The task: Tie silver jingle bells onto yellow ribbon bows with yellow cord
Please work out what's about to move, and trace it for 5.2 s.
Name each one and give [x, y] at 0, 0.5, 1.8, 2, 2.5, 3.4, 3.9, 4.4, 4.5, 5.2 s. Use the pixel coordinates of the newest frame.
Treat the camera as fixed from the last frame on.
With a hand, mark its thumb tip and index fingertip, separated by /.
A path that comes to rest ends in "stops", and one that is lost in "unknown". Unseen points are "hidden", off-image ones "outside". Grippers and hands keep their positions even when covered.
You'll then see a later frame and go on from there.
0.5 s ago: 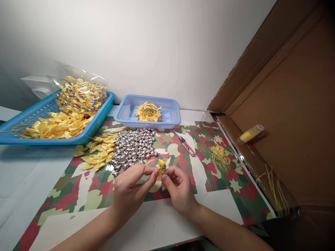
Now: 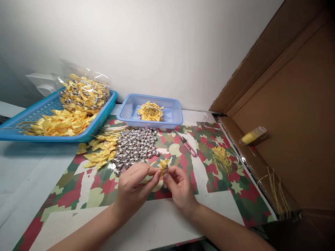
yellow ribbon bow with silver bell: [164, 165] [164, 166] [164, 166] [161, 161] [165, 166] [164, 171] [156, 160] [155, 162] [155, 164] [159, 168]
length of yellow cord: [150, 168] [156, 172] [168, 183] [164, 172] [168, 185] [165, 175] [183, 163] [224, 141] [232, 137] [232, 140]
left hand: [159, 174]/[159, 178] [162, 172]/[162, 176] [163, 166]/[161, 174] [157, 165]/[157, 169] [160, 169]/[160, 172] [157, 169]/[157, 174] [150, 163]/[150, 168] [149, 166]/[147, 172] [149, 166]/[147, 172] [148, 166]/[155, 165]
right hand: [164, 172]/[164, 179] [165, 170]/[162, 173] [166, 169]/[163, 171] [170, 172]/[167, 171] [168, 170]/[164, 169] [177, 158]/[176, 162] [225, 149]/[221, 155] unknown

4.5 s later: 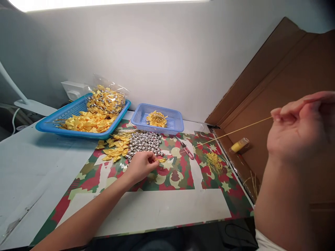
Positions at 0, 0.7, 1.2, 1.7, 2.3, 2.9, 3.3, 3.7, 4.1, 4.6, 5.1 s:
yellow ribbon bow with silver bell: [161, 161] [163, 166] [165, 166] [168, 167] [168, 167] hidden hidden hidden hidden hidden [176, 165]
length of yellow cord: [219, 137] [220, 141] [203, 136] [179, 151] [172, 155] [170, 158] [170, 160] [170, 159] [171, 161] [181, 159] [189, 153]
left hand: [157, 162]/[154, 167] [154, 163]/[160, 163] [185, 133]/[194, 151] [180, 157]/[187, 157] [170, 147]/[176, 159] [174, 160]/[181, 173] [177, 164]/[185, 175] [177, 164]/[184, 176] [174, 164]/[182, 180] [171, 172]/[179, 172] [161, 175]/[163, 179]
right hand: [304, 104]/[309, 100] [294, 106]/[300, 110] [228, 95]/[224, 100] [180, 133]/[177, 133] [170, 153]/[167, 154] [169, 160]/[168, 158] [170, 161]/[168, 160] [171, 161]/[167, 157] [172, 160]/[169, 162] [195, 150]/[194, 155] [201, 141]/[202, 146]

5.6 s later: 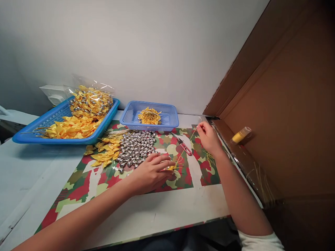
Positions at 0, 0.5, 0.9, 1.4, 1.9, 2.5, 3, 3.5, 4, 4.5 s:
length of yellow cord: [186, 146] [182, 139] [181, 137] [173, 144] [169, 142] [171, 142] [165, 139] [167, 140] [169, 141] [171, 140]
left hand: [168, 178]/[173, 178] [183, 143]/[183, 143] [182, 136]/[180, 141] [180, 132]/[178, 136] [172, 119]/[171, 122] [175, 117]/[174, 121] [160, 121]/[159, 124] [168, 112]/[167, 116] [171, 113]/[170, 117] [173, 110]/[173, 114]
right hand: [198, 126]/[199, 131] [187, 127]/[187, 132] [186, 130]/[185, 132] [172, 150]/[171, 153] [169, 162]/[168, 163] [171, 156]/[169, 155] [174, 152]/[174, 153] [172, 161]/[172, 162] [171, 165]/[169, 165] [176, 164]/[179, 167]

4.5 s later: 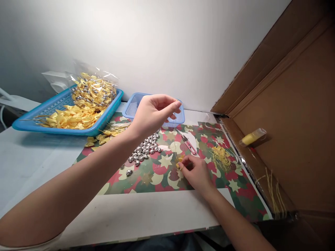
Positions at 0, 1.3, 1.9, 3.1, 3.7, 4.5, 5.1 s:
yellow ribbon bow with silver bell: [180, 163] [173, 175] [174, 175] [175, 174] [175, 184] stops
length of yellow cord: [176, 138] [174, 146] [159, 148] [120, 175] [116, 175] [118, 175] [121, 176]
left hand: [181, 103]/[180, 109] [177, 120]/[178, 124] [149, 114]/[149, 115] [155, 179]/[163, 168] [170, 177]/[168, 180] [173, 174]/[168, 182] [175, 171]/[169, 178]
right hand: [179, 163]/[181, 167] [170, 165]/[170, 168] [181, 176]/[178, 180] [183, 176]/[180, 178] [181, 180]/[180, 186] [183, 189]/[180, 193] [186, 188]/[183, 187]

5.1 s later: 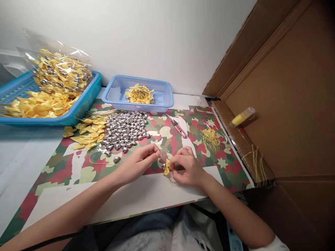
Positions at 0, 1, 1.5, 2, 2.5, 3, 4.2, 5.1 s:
yellow ribbon bow with silver bell: [167, 167] [170, 166] [169, 167] [168, 166] [169, 166] [170, 166] [169, 168] [155, 148]
length of yellow cord: [104, 163] [106, 165] [107, 164] [107, 165] [108, 165] [108, 165] [108, 166] [95, 164]
left hand: [162, 153]/[157, 161] [168, 166]/[168, 169] [168, 166]/[167, 168] [171, 167]/[170, 167] [171, 168]/[170, 168] [170, 167]/[169, 170] [171, 170]/[171, 172] [150, 150]/[147, 152]
right hand: [176, 169]/[172, 168] [178, 165]/[176, 166] [175, 165]/[175, 166] [174, 163]/[174, 166] [176, 163]/[177, 166] [178, 164]/[178, 167] [179, 165]/[179, 168] [162, 150]/[162, 154]

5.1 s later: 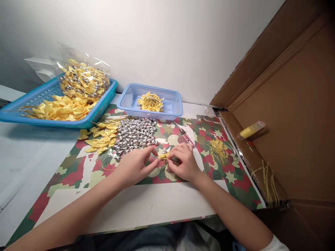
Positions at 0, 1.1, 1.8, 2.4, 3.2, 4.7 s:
left hand: [159, 158]/[156, 160] [158, 164]/[155, 171] [159, 163]/[156, 168] [159, 162]/[155, 170] [161, 158]/[156, 162] [159, 158]/[154, 165]
right hand: [170, 159]/[170, 163] [169, 156]/[167, 158] [164, 157]/[164, 159] [164, 158]/[165, 158] [163, 155]/[163, 159] [164, 153]/[164, 156]

